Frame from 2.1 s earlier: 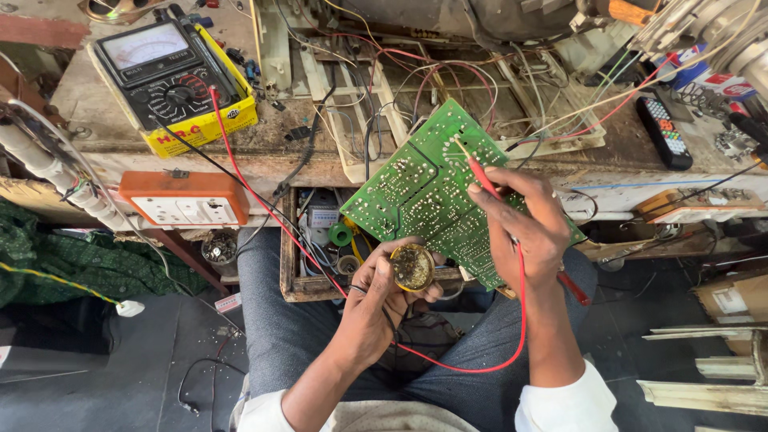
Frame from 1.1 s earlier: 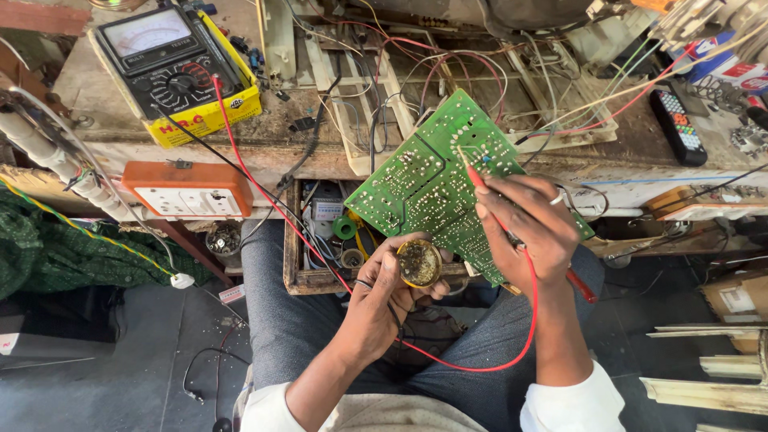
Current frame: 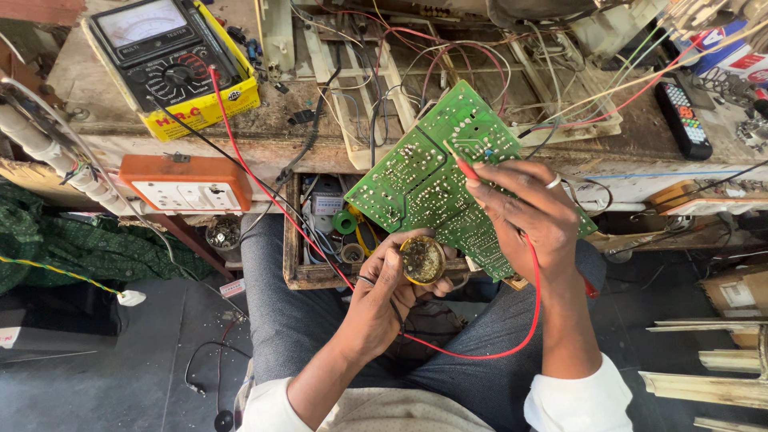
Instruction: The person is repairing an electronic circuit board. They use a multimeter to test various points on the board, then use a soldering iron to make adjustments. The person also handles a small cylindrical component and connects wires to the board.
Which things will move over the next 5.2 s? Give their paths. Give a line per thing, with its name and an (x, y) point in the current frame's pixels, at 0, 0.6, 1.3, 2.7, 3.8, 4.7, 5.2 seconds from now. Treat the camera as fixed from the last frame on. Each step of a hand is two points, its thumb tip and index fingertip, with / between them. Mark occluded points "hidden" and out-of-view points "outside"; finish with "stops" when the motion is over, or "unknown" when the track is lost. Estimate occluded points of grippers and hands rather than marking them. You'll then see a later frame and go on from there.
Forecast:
red multimeter probe: (467, 169) (484, 171) (490, 178) (493, 187) (522, 172) (412, 275) hidden
black multimeter probe: (396, 312) (395, 309) (396, 309) (399, 313) (344, 301) hidden hidden
round yellow flux tin: (421, 260) (420, 258) (421, 259) (422, 263) (330, 231) hidden hidden
left hand: (388, 249)/(428, 235) (388, 250)/(428, 234) (388, 250)/(428, 234) (392, 252)/(431, 239) (350, 238)/(331, 202) (390, 179)/(376, 98) (444, 117)/(477, 63)
right hand: (481, 194)/(472, 178) (491, 195)/(483, 181) (501, 203)/(491, 190) (498, 208)/(492, 196) (521, 198)/(518, 183) (454, 299)/(409, 282) (483, 317)/(467, 297)

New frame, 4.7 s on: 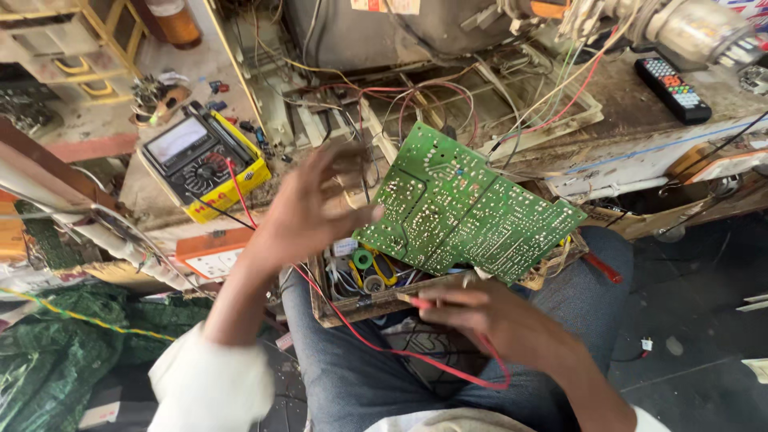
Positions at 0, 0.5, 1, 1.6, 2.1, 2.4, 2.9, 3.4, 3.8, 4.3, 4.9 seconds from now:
green circuit board: (462, 210) (462, 209) (453, 214) (460, 217) (446, 215) (432, 222) (426, 234) (429, 233) (430, 236) (434, 236) (436, 238)
black-handled soldering iron: hidden hidden hidden hidden hidden outside (756, 112) (725, 140) (716, 143) stops
left hand: (376, 219)/(355, 158) (415, 160)/(437, 112) (410, 163)/(420, 125) (422, 169)/(441, 127) (430, 152)/(437, 116) (419, 153)/(426, 118) (422, 157)/(425, 124) (440, 155)/(435, 121) (438, 159)/(433, 126) stops
right hand: (470, 322)/(420, 311) (500, 336)/(480, 318) (464, 171)/(475, 116) (466, 165)/(486, 112) (672, 176)/(664, 159) outside outside outside/(760, 149) outside/(755, 152) stops

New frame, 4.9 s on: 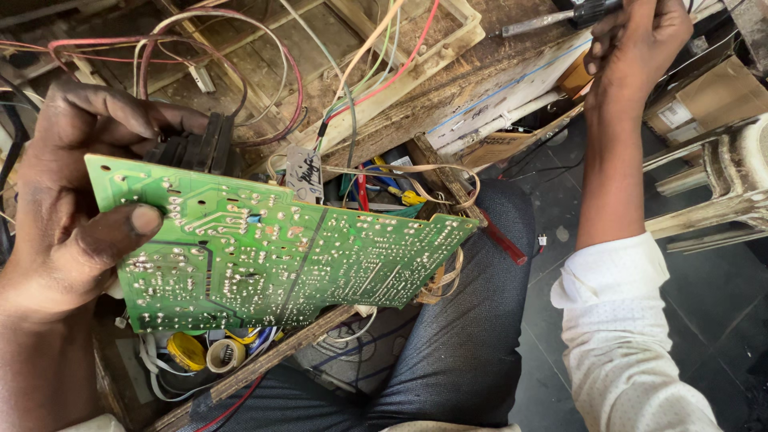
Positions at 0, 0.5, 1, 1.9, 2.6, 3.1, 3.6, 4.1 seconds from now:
green circuit board: (276, 252) (277, 254) (267, 253) (214, 267) (219, 255) stops
black-handled soldering iron: (582, 12) (589, 17) (611, 36) (460, 129) (317, 164) (299, 212) (304, 216) (302, 221)
left hand: (163, 206)/(135, 128) (159, 210)/(136, 138) (149, 208)/(117, 127) (123, 187)/(66, 136) (138, 185)/(92, 119) (131, 182)/(95, 112) (137, 180)/(101, 120) (140, 179)/(104, 117)
right hand: outside/(627, 11) outside/(636, 13) (669, 16)/(649, 35) (566, 120)/(528, 143) (398, 169)/(390, 168) (351, 250)/(365, 210) (362, 252)/(380, 226) (365, 261)/(379, 228)

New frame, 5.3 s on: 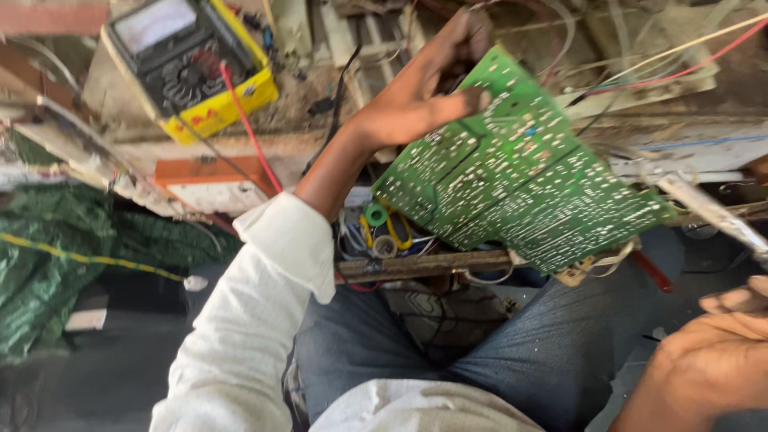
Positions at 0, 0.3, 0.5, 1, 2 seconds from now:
green circuit board: (510, 174) (521, 167) (521, 169) (518, 168) (528, 161)
black-handled soldering iron: (738, 230) (752, 246) (758, 250) outside (736, 224)
left hand: (486, 98)/(476, 62) (483, 93)/(475, 53) (484, 91)/(482, 47) (478, 89)/(481, 41) (489, 79)/outside
right hand: outside/(741, 300) outside/(753, 299) outside/(761, 297) outside outside/(728, 306)

